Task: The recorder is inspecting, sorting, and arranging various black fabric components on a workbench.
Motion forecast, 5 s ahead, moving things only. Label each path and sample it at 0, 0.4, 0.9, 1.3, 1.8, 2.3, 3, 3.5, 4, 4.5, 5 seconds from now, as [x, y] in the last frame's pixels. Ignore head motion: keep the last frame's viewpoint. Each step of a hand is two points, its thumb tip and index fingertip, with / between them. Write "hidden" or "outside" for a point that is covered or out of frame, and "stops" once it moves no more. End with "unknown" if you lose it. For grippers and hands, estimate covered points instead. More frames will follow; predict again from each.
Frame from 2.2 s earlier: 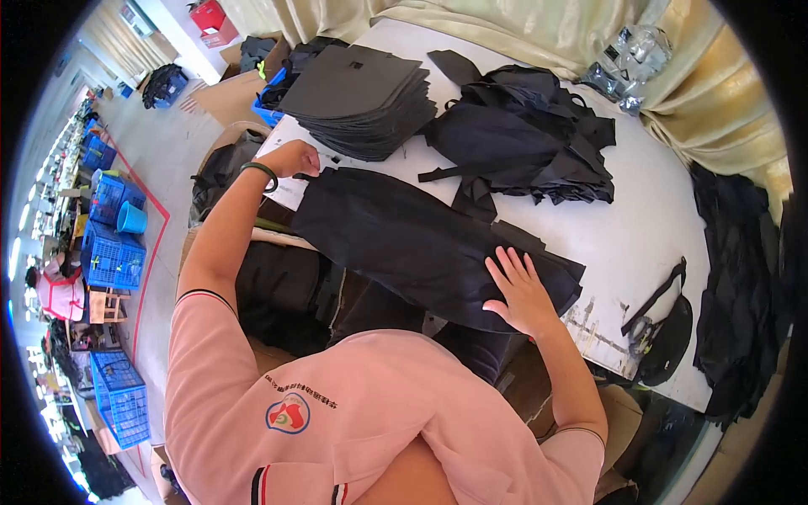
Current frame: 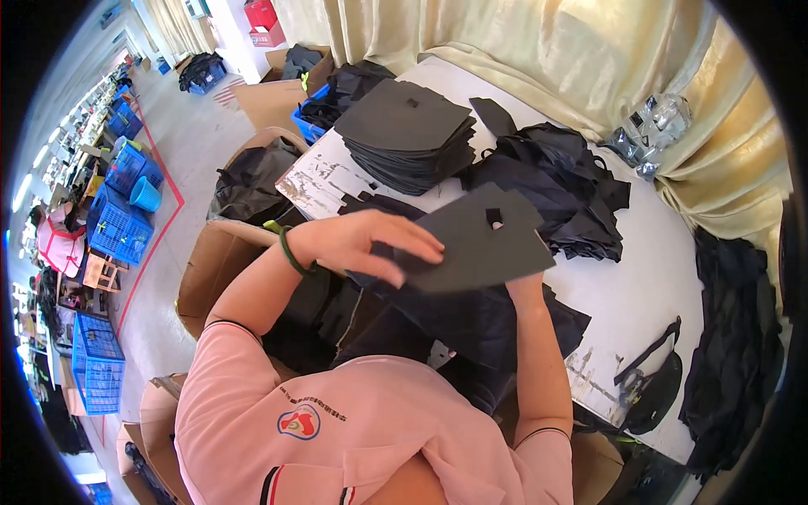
dark gray slotted panel: [470, 240] [455, 264] [462, 274] [511, 320] [507, 321] [495, 320] [500, 322] [506, 321] stops
long black fabric piece with strap: [448, 313] [431, 274] stops
long black fabric piece with strap: hidden hidden hidden hidden hidden hidden hidden [545, 198] [544, 206] [543, 231] [513, 217]
left hand: [408, 267]/[440, 246] [460, 245]/[469, 235] [457, 250]/[462, 241] [328, 172]/[328, 170] [501, 293]/[516, 273] [483, 295]/[493, 277] [508, 301]/[529, 297] [512, 317]/[546, 290] [496, 319]/[519, 297] [519, 218]/[519, 206] [470, 171]/[478, 163]
right hand: [499, 230]/[501, 224] [493, 250]/[480, 234] [473, 276]/[474, 250] [534, 310]/[545, 287] [531, 311]/[547, 283] [520, 312]/[536, 288] [530, 311]/[544, 285] [542, 303]/[557, 281] [583, 230]/[588, 217] [566, 230]/[583, 232] [573, 240]/[582, 228]

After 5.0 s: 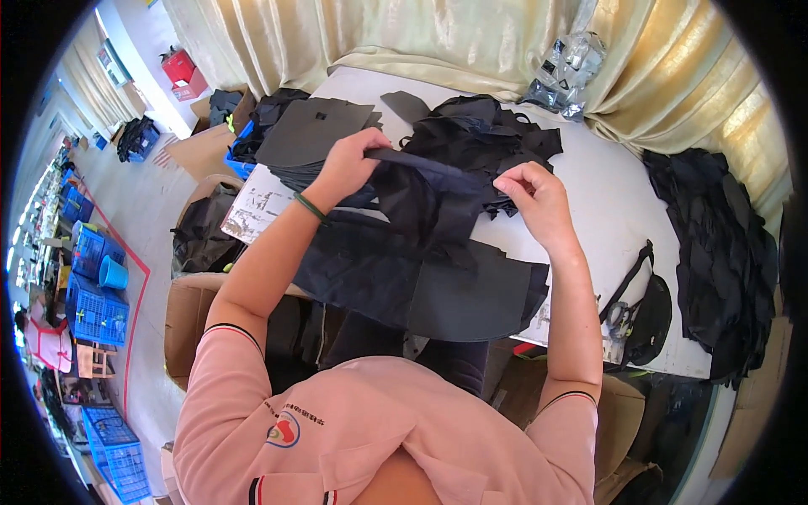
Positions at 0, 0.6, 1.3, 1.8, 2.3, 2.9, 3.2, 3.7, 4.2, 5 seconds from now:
long black fabric piece with strap: [429, 189] [408, 187] [402, 204] [373, 224] [357, 283] [380, 344] [393, 296] [399, 274] [383, 273] [383, 273]
left hand: [380, 161]/[386, 150] [378, 165]/[371, 136] [423, 165]/[413, 152] [328, 174]/[327, 165] [252, 257]/[246, 246] [281, 309]/[265, 290] [305, 260]/[288, 249] [312, 232]/[302, 225] [340, 205]/[340, 195] [304, 156]/[310, 138]
right hand: [493, 191]/[500, 178] [458, 218]/[454, 183] [453, 165]/[444, 151] [503, 238]/[511, 226] [515, 334]/[517, 315] [502, 377]/[507, 370] [504, 302]/[510, 294] [454, 316]/[454, 273] [421, 257]/[423, 217] [394, 234]/[394, 232]

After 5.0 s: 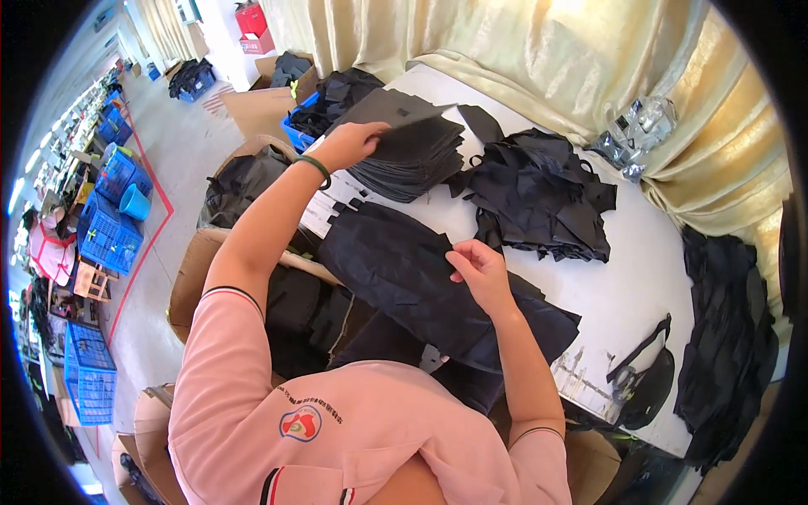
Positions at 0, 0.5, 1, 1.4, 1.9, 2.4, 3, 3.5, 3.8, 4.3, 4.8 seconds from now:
dark gray slotted panel: [389, 114] [455, 215] [465, 279] [488, 307] [502, 321] stops
long black fabric piece with strap: hidden hidden hidden hidden hidden hidden [556, 215] [543, 215] [579, 223] [553, 203] [556, 201]
left hand: [381, 149]/[391, 132] [394, 236]/[413, 221] [472, 256]/[477, 249] [396, 179]/[393, 181] [482, 259]/[492, 238] [497, 304]/[512, 300] [505, 311]/[538, 285] [473, 345]/[507, 311] [551, 264]/[557, 205] [554, 163]/[562, 166] [551, 181]/[562, 150]
right hand: [455, 255]/[454, 253] [487, 238]/[490, 238] [517, 251]/[491, 257] [520, 300]/[522, 291] [526, 316]/[540, 307] [527, 317]/[545, 308] [533, 311]/[548, 298] [580, 240]/[581, 234] [584, 194]/[592, 183] [590, 206]/[623, 179] [615, 201]/[613, 175]

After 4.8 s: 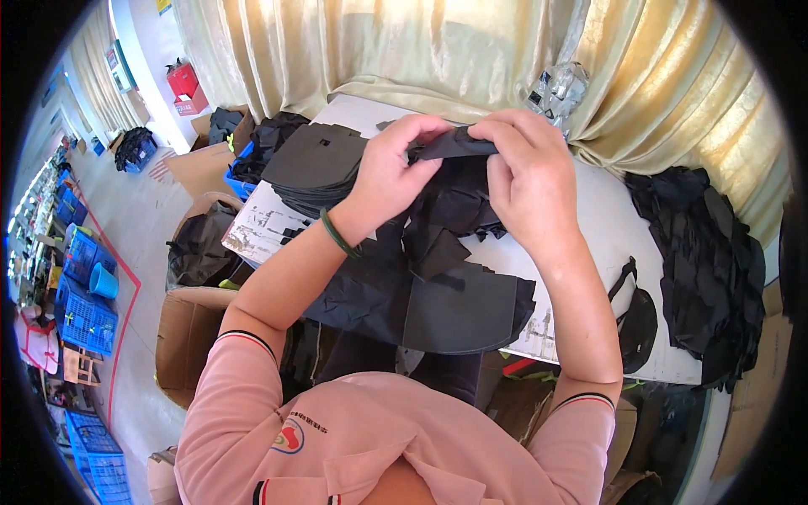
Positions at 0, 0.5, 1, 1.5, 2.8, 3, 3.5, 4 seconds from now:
dark gray slotted panel: [316, 157] [316, 157] [316, 157] [316, 157] [316, 157] [316, 157] [314, 157] [331, 139]
long black fabric piece with strap: [444, 170] [427, 187] [380, 328] [395, 298] [397, 290] [394, 284] [389, 278] [389, 278]
left hand: [445, 159]/[445, 129] [345, 161]/[351, 137] [267, 276]/[268, 269] [322, 261]/[303, 252] [278, 232]/[272, 239] [313, 221]/[306, 234] [315, 191]/[311, 164] [302, 179]/[307, 163]
right hand: [500, 153]/[486, 131] [532, 199]/[521, 179] [498, 364]/[492, 352] [466, 281]/[468, 274] [447, 343]/[439, 301] [443, 285]/[445, 245] [410, 251]/[409, 249] [412, 227]/[413, 228]

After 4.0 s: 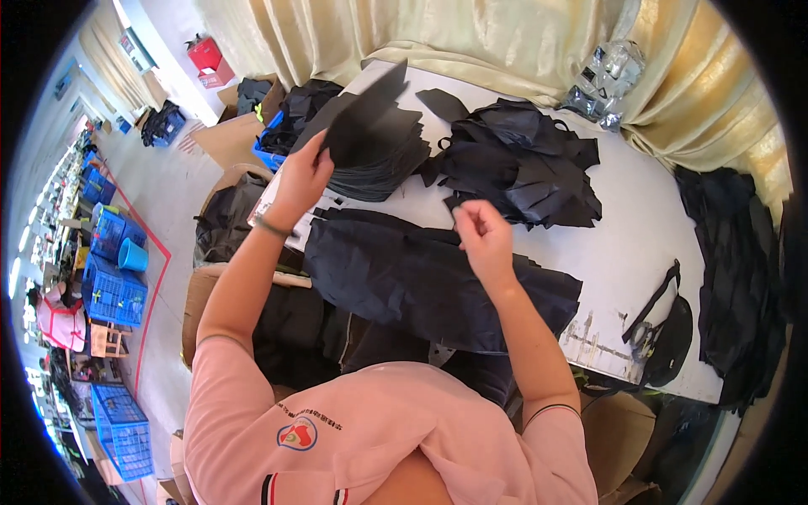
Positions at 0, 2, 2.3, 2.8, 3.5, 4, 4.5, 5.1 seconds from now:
dark gray slotted panel: [364, 111] [489, 304] [492, 307] stops
long black fabric piece with strap: [524, 177] [524, 177] [524, 177] [524, 177] [522, 183] [504, 135] [498, 163] [406, 329]
left hand: [331, 157]/[337, 139] [482, 278]/[496, 264] [484, 283]/[504, 272] [489, 281]/[512, 262] [486, 315]/[508, 270] [517, 121]/[508, 92] [425, 125]/[436, 98] [284, 263]/[282, 255]
right hand: [456, 215]/[457, 216] [511, 291]/[520, 264] [516, 291]/[523, 266] [516, 287]/[525, 263] [546, 175]/[561, 167] [546, 125]/[583, 80] [585, 142]/[588, 131] [522, 394]/[520, 379]

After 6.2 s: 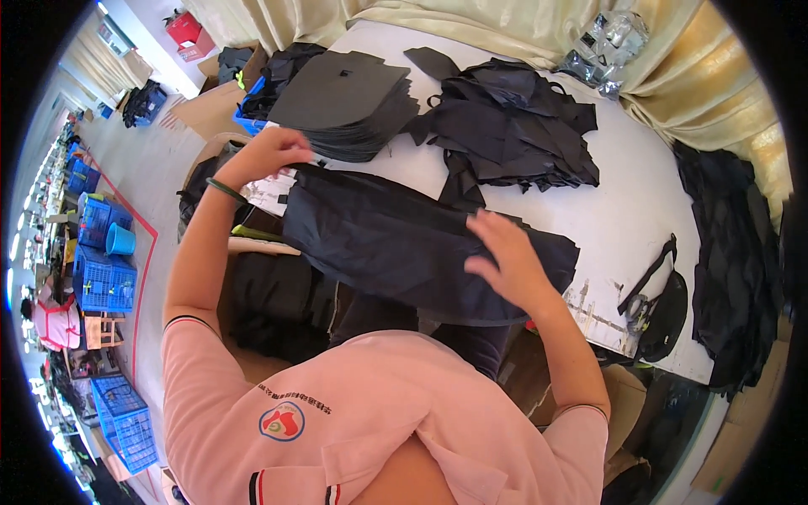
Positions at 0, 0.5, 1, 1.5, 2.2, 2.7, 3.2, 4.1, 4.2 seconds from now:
dark gray slotted panel: [335, 88] [333, 92] [341, 84] [410, 150] [418, 221] [469, 257] [483, 271] stops
left hand: [312, 163]/[310, 163] [333, 133]/[330, 103] [317, 120]/[321, 103] [337, 184]/[347, 165] [412, 198]/[410, 187] [269, 150]/[260, 155] [396, 198]/[400, 170] [468, 253]/[501, 237] [470, 253]/[503, 236]
right hand: [467, 271]/[468, 220] [428, 192]/[425, 184] [425, 183]/[428, 180] [455, 170]/[455, 163] [450, 225]/[427, 193] [501, 229]/[490, 205] [508, 249]/[508, 216] [503, 253]/[509, 216] [503, 253]/[509, 217]

